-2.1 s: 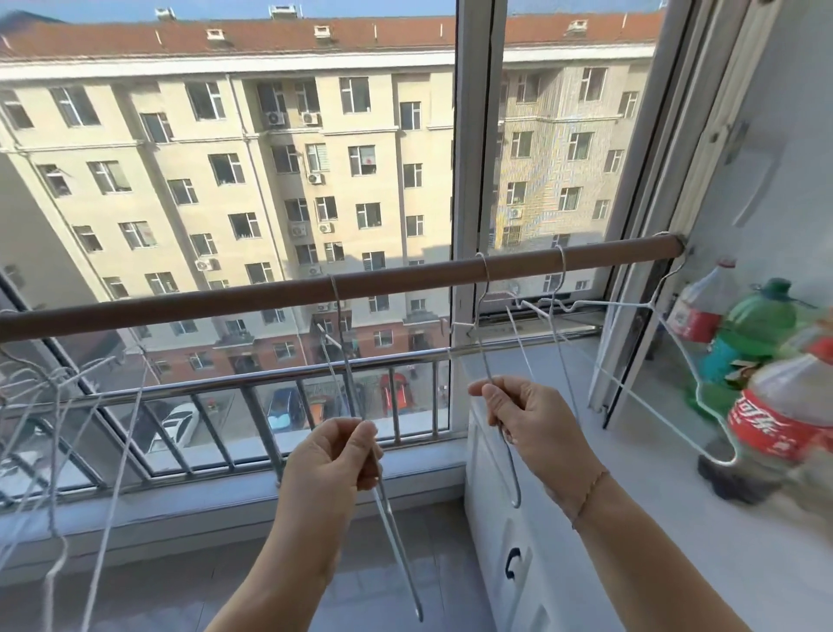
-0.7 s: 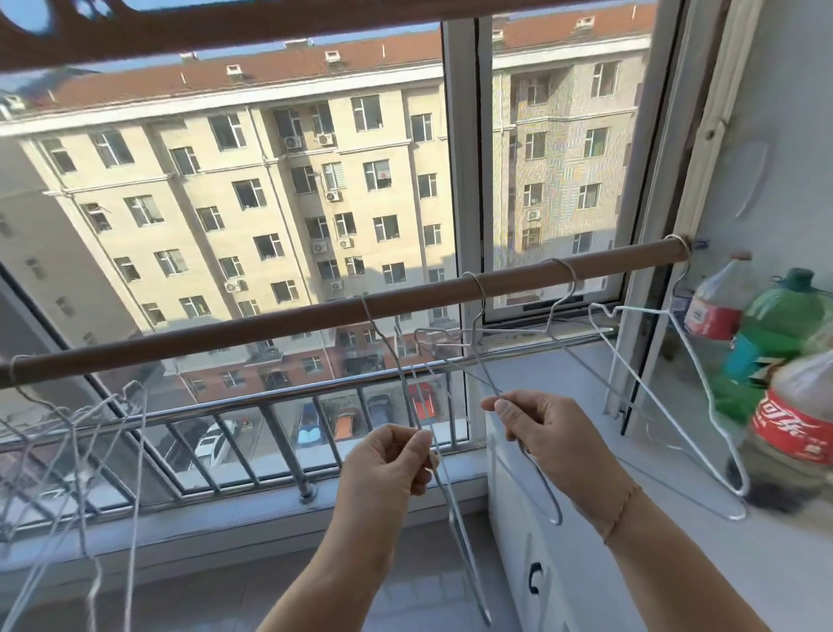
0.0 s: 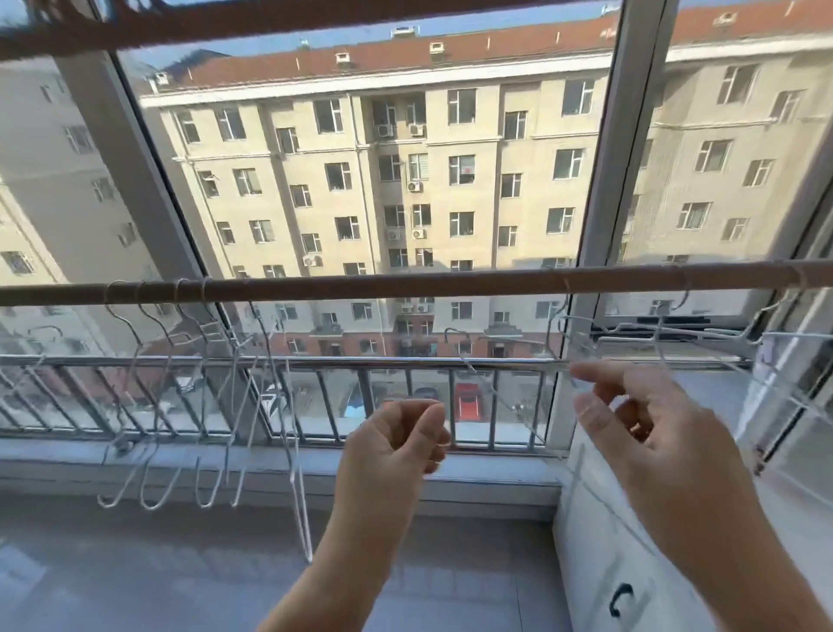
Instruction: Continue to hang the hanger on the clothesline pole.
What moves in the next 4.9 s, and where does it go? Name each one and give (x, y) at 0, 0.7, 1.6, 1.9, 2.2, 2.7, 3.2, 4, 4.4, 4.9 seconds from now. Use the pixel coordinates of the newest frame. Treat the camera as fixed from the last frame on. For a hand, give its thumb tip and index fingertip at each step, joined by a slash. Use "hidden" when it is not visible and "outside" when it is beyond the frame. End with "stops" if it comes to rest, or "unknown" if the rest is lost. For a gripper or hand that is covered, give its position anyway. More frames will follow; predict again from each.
white wire hanger: (273, 404) (273, 404) (436, 399) (453, 396) (442, 391) (401, 407) (295, 389) (30, 346) stops
white wire hanger: (241, 397) (258, 389) (412, 400) (408, 397) (388, 400) (386, 393) (443, 396) stops
white wire hanger: (208, 397) (208, 397) (208, 397) (208, 397) (208, 397) (208, 397) (208, 397) (261, 393) (306, 385) (308, 389)
white wire hanger: (169, 397) (169, 397) (169, 397) (169, 397) (169, 397) (169, 397) (185, 395) (208, 391) (237, 392) (215, 395)
white wire hanger: (130, 397) (130, 397) (130, 397) (130, 397) (130, 397) (130, 397) (130, 397) (161, 373) (141, 384) (141, 384)
left hand: (441, 408)/(448, 413) (247, 365)/(238, 342) (396, 384)/(393, 360) (393, 378)/(390, 356) (377, 377)/(371, 358) (364, 379)/(358, 358) (166, 356)/(161, 347) (202, 362)/(208, 374) (233, 363)/(234, 374) (198, 358)/(204, 370)
right hand: (575, 391)/(565, 371) (271, 392)/(284, 388) (454, 389)/(445, 387) (480, 391)/(470, 389) (471, 395)/(464, 388) (446, 400)/(437, 396) (315, 369)/(311, 362) (226, 381)/(225, 383) (268, 371)/(267, 374) (270, 371)/(267, 377)

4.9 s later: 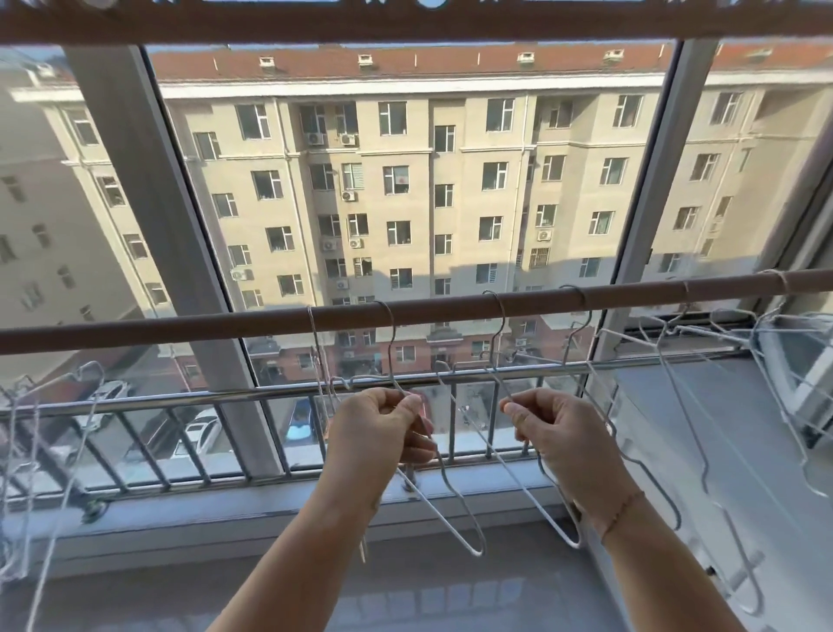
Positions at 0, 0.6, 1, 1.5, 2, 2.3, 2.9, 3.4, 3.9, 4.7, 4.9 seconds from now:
white wire hanger: (508, 417) (523, 400) (523, 400) (523, 400) (523, 400) (523, 400) (523, 400) (523, 400) (523, 400) hidden hidden
white wire hanger: (410, 437) (420, 412) (420, 412) (420, 412) (420, 412) (420, 412) hidden hidden hidden hidden hidden
white wire hanger: (332, 417) (332, 417) (332, 417) (316, 444) (305, 431) (293, 438) (303, 442) (309, 448) (301, 446) (163, 470) (163, 470)
white wire hanger: hidden (31, 513) (31, 513) (31, 485) (53, 473) (95, 462) (194, 477) (205, 482) (153, 492) outside outside
left hand: (417, 397)/(426, 410) (263, 408)/(268, 406) outside (15, 439)/(6, 401) (42, 431)/(42, 411) (78, 421)/(83, 406) (194, 425)/(198, 418) (220, 430)/(225, 420) (170, 437)/(176, 428) outside outside
right hand: (506, 403)/(501, 410) (468, 406)/(460, 386) (313, 457)/(331, 405) (278, 442)/(314, 420) (291, 412)/(290, 401) (284, 406)/(285, 398) (289, 415)/(287, 406) (293, 420)/(287, 417) (292, 422)/(283, 423) outside outside

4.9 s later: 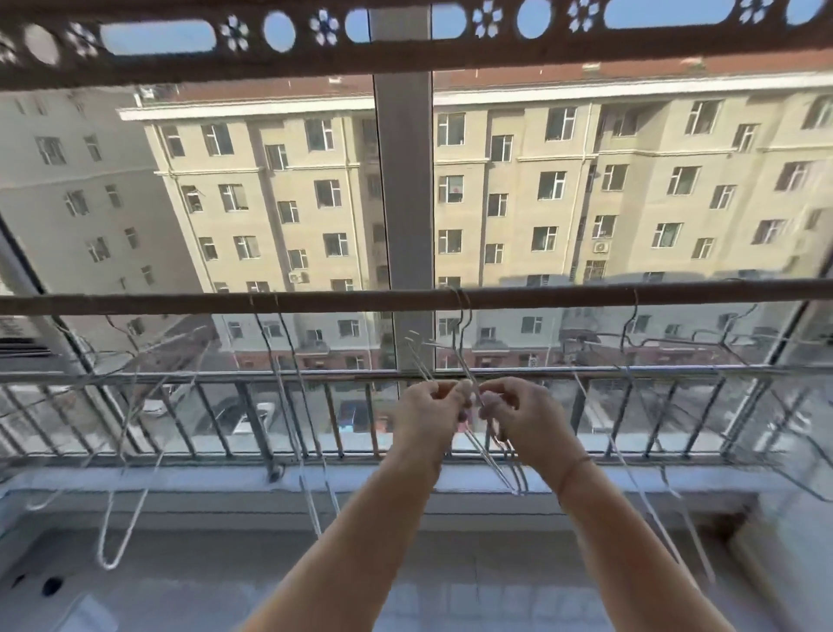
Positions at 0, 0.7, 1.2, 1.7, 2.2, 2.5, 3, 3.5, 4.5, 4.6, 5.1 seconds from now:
white wire hanger: (484, 404) (525, 401) (543, 397) (545, 401) (457, 401) stops
white wire hanger: (458, 404) (415, 397) (434, 388) (464, 397) (434, 405) hidden hidden hidden hidden hidden hidden
white wire hanger: (306, 417) (306, 417) (306, 417) (306, 417) (306, 417) (306, 417) (310, 416) (395, 413) (413, 422) (411, 423) (396, 433)
white wire hanger: (284, 417) (284, 417) (284, 417) (284, 417) (284, 417) (278, 425) (273, 413) (262, 410) (297, 416) (289, 418) (247, 420)
left hand: (468, 380)/(474, 390) (428, 378)/(433, 377) (436, 376)/(442, 375) (465, 379)/(471, 379) (388, 370)/(388, 363) (251, 357)/(246, 359) (265, 385)/(272, 385) (266, 370)/(267, 370) (311, 380)/(316, 380) (308, 381)/(309, 380) (259, 397)/(261, 396)
right hand: (483, 392)/(475, 392) (529, 388)/(520, 388) (544, 387)/(536, 391) (549, 390)/(543, 393) (508, 360)/(508, 345) (322, 382)/(328, 372) (270, 392)/(273, 396) (362, 383)/(359, 382) (377, 383)/(371, 389) (374, 384)/(366, 390) (339, 401)/(336, 412)

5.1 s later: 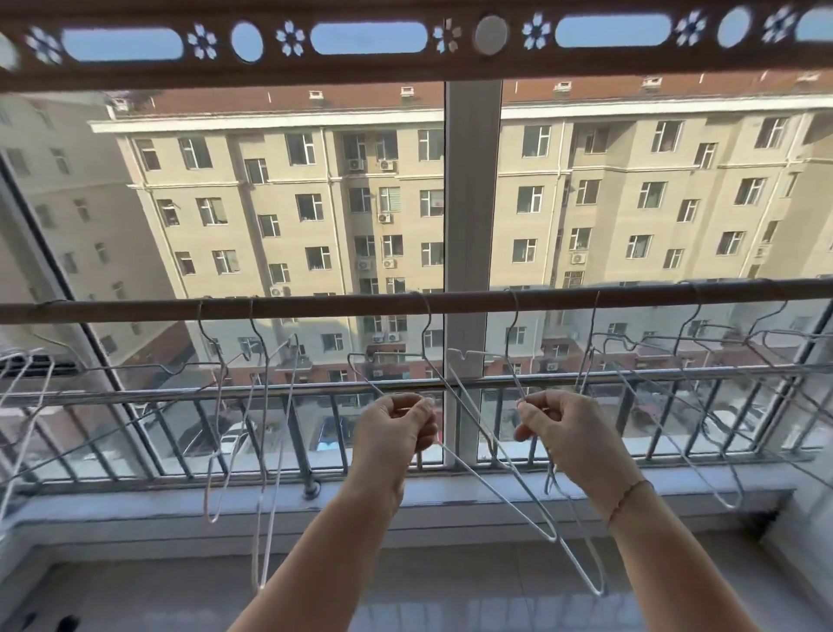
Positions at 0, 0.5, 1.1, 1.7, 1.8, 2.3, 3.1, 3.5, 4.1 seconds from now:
white wire hanger: (527, 437) (505, 426) (481, 416) stops
white wire hanger: (442, 424) (391, 403) hidden hidden hidden hidden hidden hidden hidden
pale pink wire hanger: (271, 437) (271, 437) (334, 424) (367, 421) (360, 419) (344, 424) (262, 421) stops
pale pink wire hanger: (228, 410) (213, 407) (265, 411) (264, 402) (256, 402) (200, 408) (125, 396) stops
dark gray wire hanger: (98, 404) (98, 404) (98, 404) (98, 404) (98, 404) (98, 404) (98, 404) (98, 403) (73, 416)
pale pink wire hanger: hidden hidden (2, 429) (2, 429) (2, 429) (2, 429) (2, 429) (5, 438) (22, 439)
left hand: (430, 401)/(431, 400) (212, 375)/(215, 372) (260, 391)/(270, 389) (275, 379)/(275, 379) (269, 381)/(268, 381) (217, 386)/(225, 386) outside (6, 402)/(3, 388) outside/(27, 389)
right hand: (521, 402)/(515, 413) (321, 396)/(322, 393) (322, 391)/(319, 402) (350, 390)/(348, 403) (341, 390)/(340, 404) (328, 390)/(347, 375) (29, 409)/(73, 389) (44, 404)/(84, 403) (62, 396)/(77, 374)

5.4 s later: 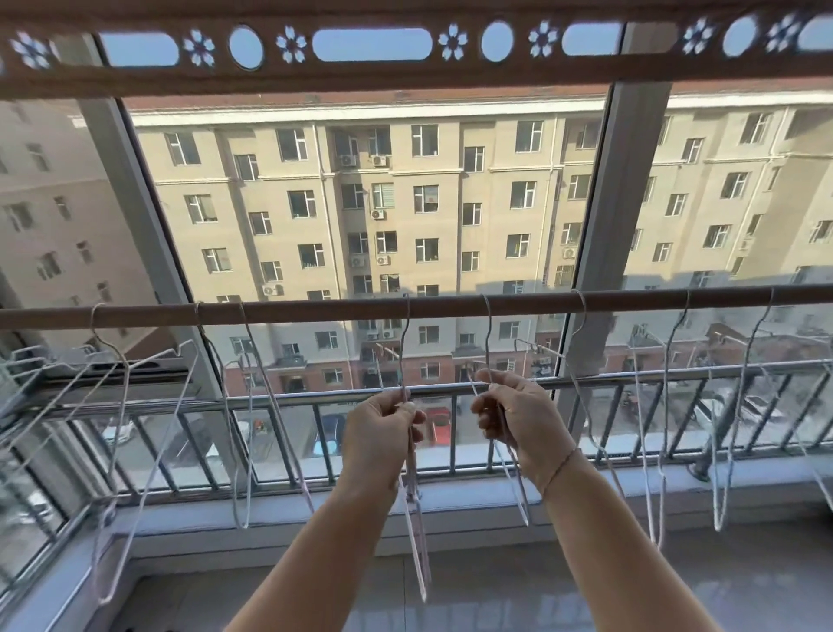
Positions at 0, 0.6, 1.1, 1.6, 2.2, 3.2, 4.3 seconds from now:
dark gray wire hanger: (497, 410) (435, 409) hidden hidden hidden hidden hidden
pink wire hanger: (276, 424) (276, 424) (267, 461) (324, 445) (351, 440) (161, 430) (161, 430)
white wire hanger: (237, 417) (237, 417) (193, 453) (207, 447) (215, 436) hidden (105, 433)
left hand: (409, 403)/(419, 392) (182, 393)/(181, 386) (194, 421)/(205, 426) (213, 414)/(216, 415) (208, 404)/(215, 401) outside outside
right hand: (491, 388)/(474, 374) (328, 390)/(328, 349) (229, 423)/(240, 413) (304, 400)/(295, 399) (312, 405)/(331, 392) outside (6, 437)/(37, 417)

